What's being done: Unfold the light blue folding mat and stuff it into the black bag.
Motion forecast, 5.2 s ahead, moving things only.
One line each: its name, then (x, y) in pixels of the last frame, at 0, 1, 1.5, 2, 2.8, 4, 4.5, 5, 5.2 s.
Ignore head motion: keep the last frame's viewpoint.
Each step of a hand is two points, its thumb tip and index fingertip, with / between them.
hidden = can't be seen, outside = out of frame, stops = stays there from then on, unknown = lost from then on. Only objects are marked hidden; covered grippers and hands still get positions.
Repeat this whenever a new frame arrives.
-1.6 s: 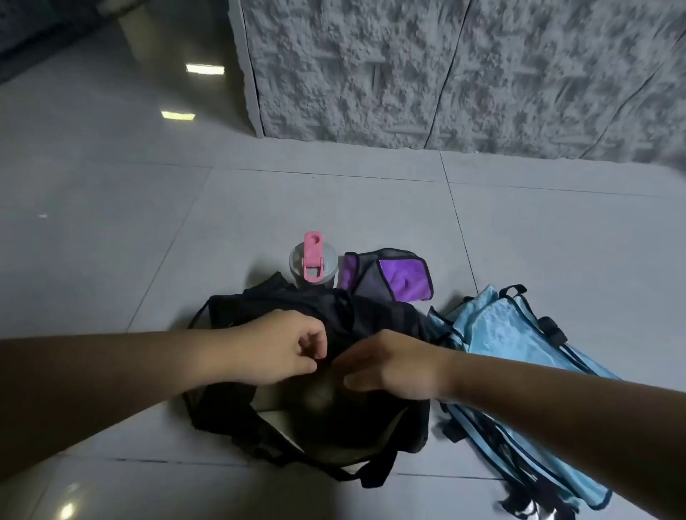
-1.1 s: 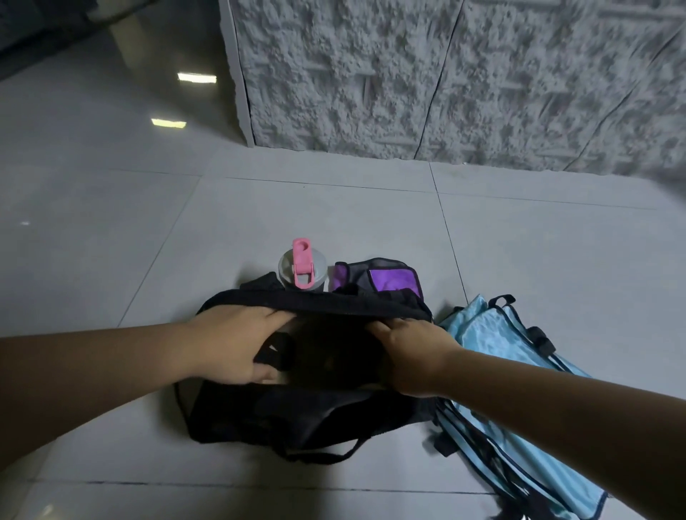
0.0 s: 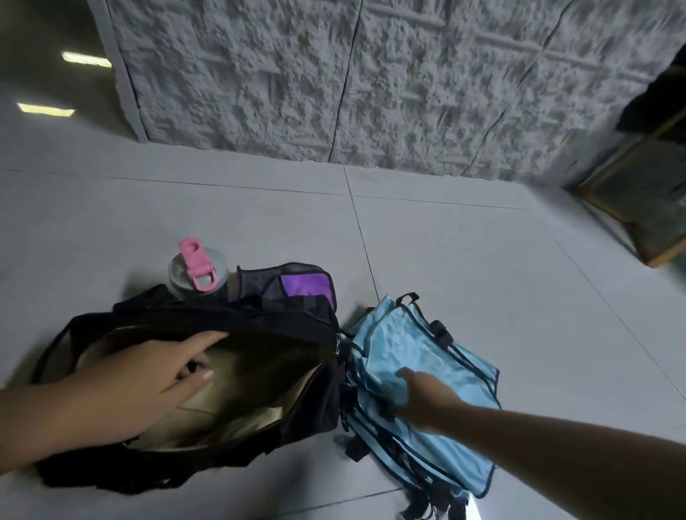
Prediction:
light blue folding mat: (429, 386) (425, 387) (427, 387) (427, 383) (432, 375) (434, 385) (434, 383) (421, 358) (429, 342)
left hand: (213, 370)/(234, 335) (217, 372)/(236, 350) (251, 384)/(270, 364) (242, 397)/(258, 384) (399, 371)/(401, 367) (400, 366)/(382, 365) (401, 369)/(413, 347) (425, 351)/(451, 297) (417, 341)/(450, 279)
right hand: (386, 406)/(396, 374) (392, 361)/(395, 359) (423, 391)/(394, 332) (416, 437)/(442, 386) (449, 421)/(451, 415) (468, 425)/(485, 418) (467, 422)/(481, 415) (441, 380)/(459, 369) (431, 348)/(429, 334)

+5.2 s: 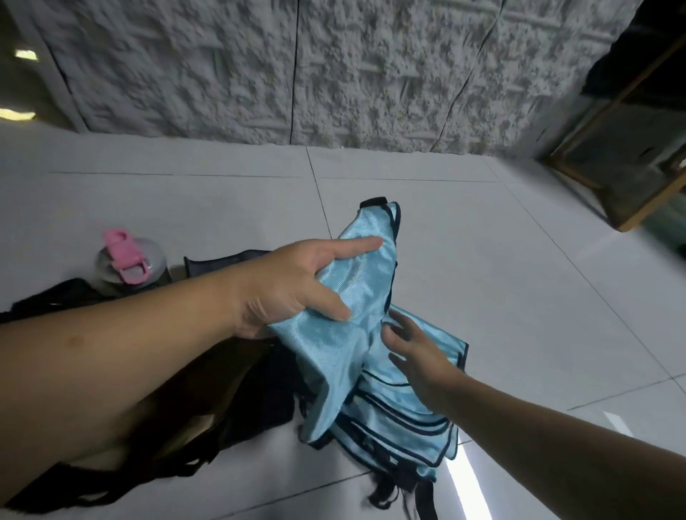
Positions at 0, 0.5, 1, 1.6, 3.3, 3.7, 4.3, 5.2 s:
black duffel bag: (161, 397) (161, 397) (161, 397) (142, 401) hidden (172, 370) (163, 373) (150, 364)
light blue folding mat: (343, 316) (187, 276) (145, 412) (163, 441) hidden (120, 414) (147, 407) hidden
light blue folding mat: (407, 375) (407, 375) (407, 375) (407, 375) (407, 375) (407, 375) (407, 375) (377, 359)
left hand: (347, 318)/(382, 247) (136, 234)/(199, 129) (66, 475)/(109, 372) (120, 431)/(126, 421) unknown
right hand: (377, 326)/(385, 312) (284, 323)/(267, 310) (256, 345)/(257, 337) (188, 380)/(193, 394) unknown

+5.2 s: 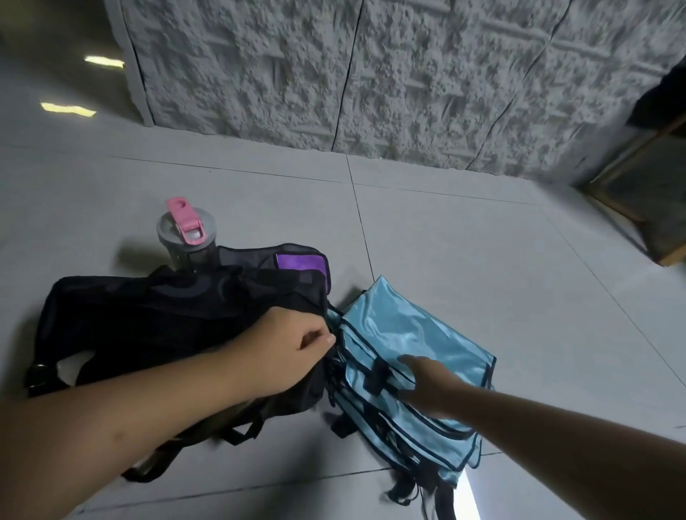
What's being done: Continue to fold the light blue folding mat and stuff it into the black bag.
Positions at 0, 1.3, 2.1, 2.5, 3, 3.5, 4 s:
light blue folding mat: (418, 348) (425, 352) (421, 364) (393, 385) (390, 382) (326, 346) (210, 339)
left hand: (333, 334)/(319, 352) (369, 339)/(359, 340) (375, 368)/(395, 346) (373, 382)/(345, 379) (356, 347)/(373, 342) (297, 296)/(314, 303) (159, 260)/(199, 281)
right hand: (393, 393)/(396, 363) (454, 373)/(473, 379) (469, 358)/(476, 350) (415, 372)/(408, 366) (423, 367)/(434, 373) (379, 352)/(378, 361) (292, 335)/(278, 329)

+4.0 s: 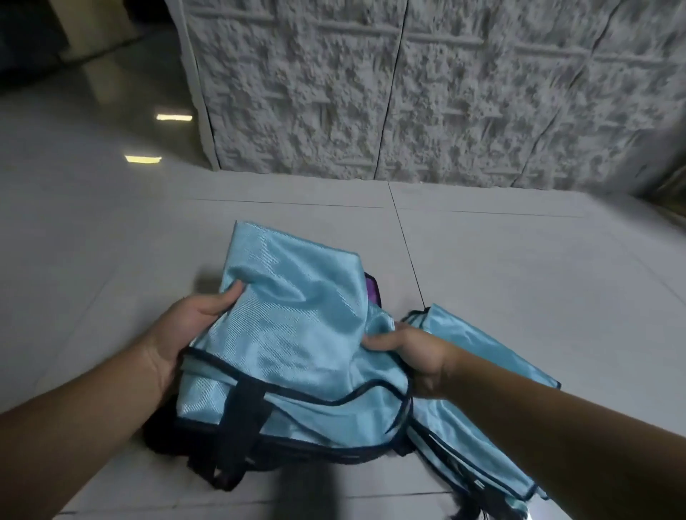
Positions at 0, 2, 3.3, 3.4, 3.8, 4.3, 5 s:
black duffel bag: (188, 445) (276, 356) (272, 364) (273, 366) (251, 369) (257, 350) (257, 350)
light blue folding mat: (295, 348) (281, 373) (290, 394) (287, 400) (212, 386) stops
left hand: (256, 283)/(278, 301) (233, 371)/(239, 373) (257, 408)/(245, 406) (252, 417)/(241, 411) (304, 401)/(294, 404) (438, 378)/(434, 355) (426, 403)/(418, 391)
right hand: (356, 349)/(342, 344) (319, 345)/(323, 336) (307, 399)/(304, 383) (308, 405)/(307, 388) (321, 394)/(329, 403) (486, 393)/(490, 385) (517, 406)/(535, 420)

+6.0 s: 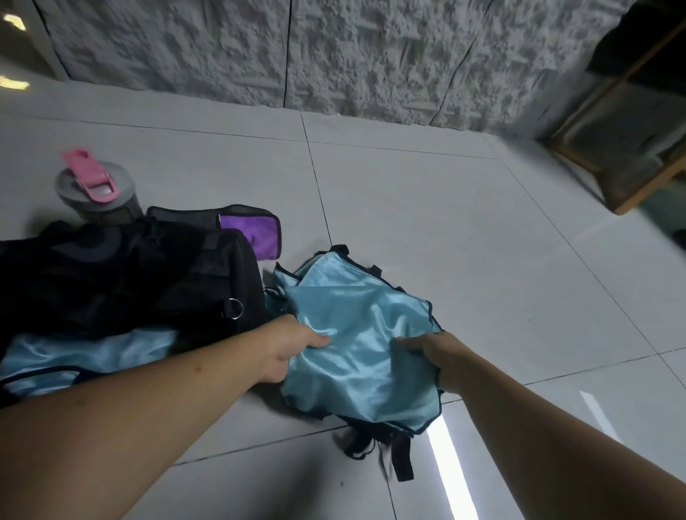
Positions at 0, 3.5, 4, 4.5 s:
black duffel bag: (129, 311) hidden (121, 331) (114, 325)
light blue folding mat: (359, 343) hidden (126, 360) (101, 358)

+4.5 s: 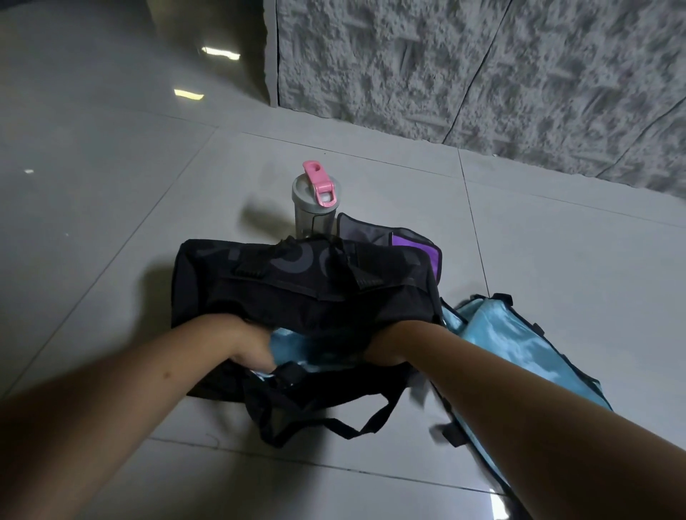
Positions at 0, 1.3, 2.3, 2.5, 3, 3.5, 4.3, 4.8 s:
black duffel bag: (305, 322) (305, 331) (376, 327) stops
light blue folding mat: (311, 352) (298, 397) hidden hidden hidden hidden hidden hidden
light blue folding mat: (520, 354) (520, 354) (528, 388) (523, 386) (524, 384) (526, 383) (515, 391) (514, 389)
left hand: (270, 366)/(264, 371) (344, 397)/(335, 388) (462, 363)/(445, 352) (450, 368)/(440, 357) (460, 360)/(451, 355) (466, 364)/(454, 356) (467, 376)/(456, 361) (481, 338)/(477, 344)
right hand: (356, 349)/(363, 335) (451, 355)/(440, 352) (602, 430)/(614, 460) (604, 439)/(618, 462) (599, 441)/(614, 459) (605, 426)/(617, 452) (583, 427)/(586, 438) (592, 411)/(591, 427)

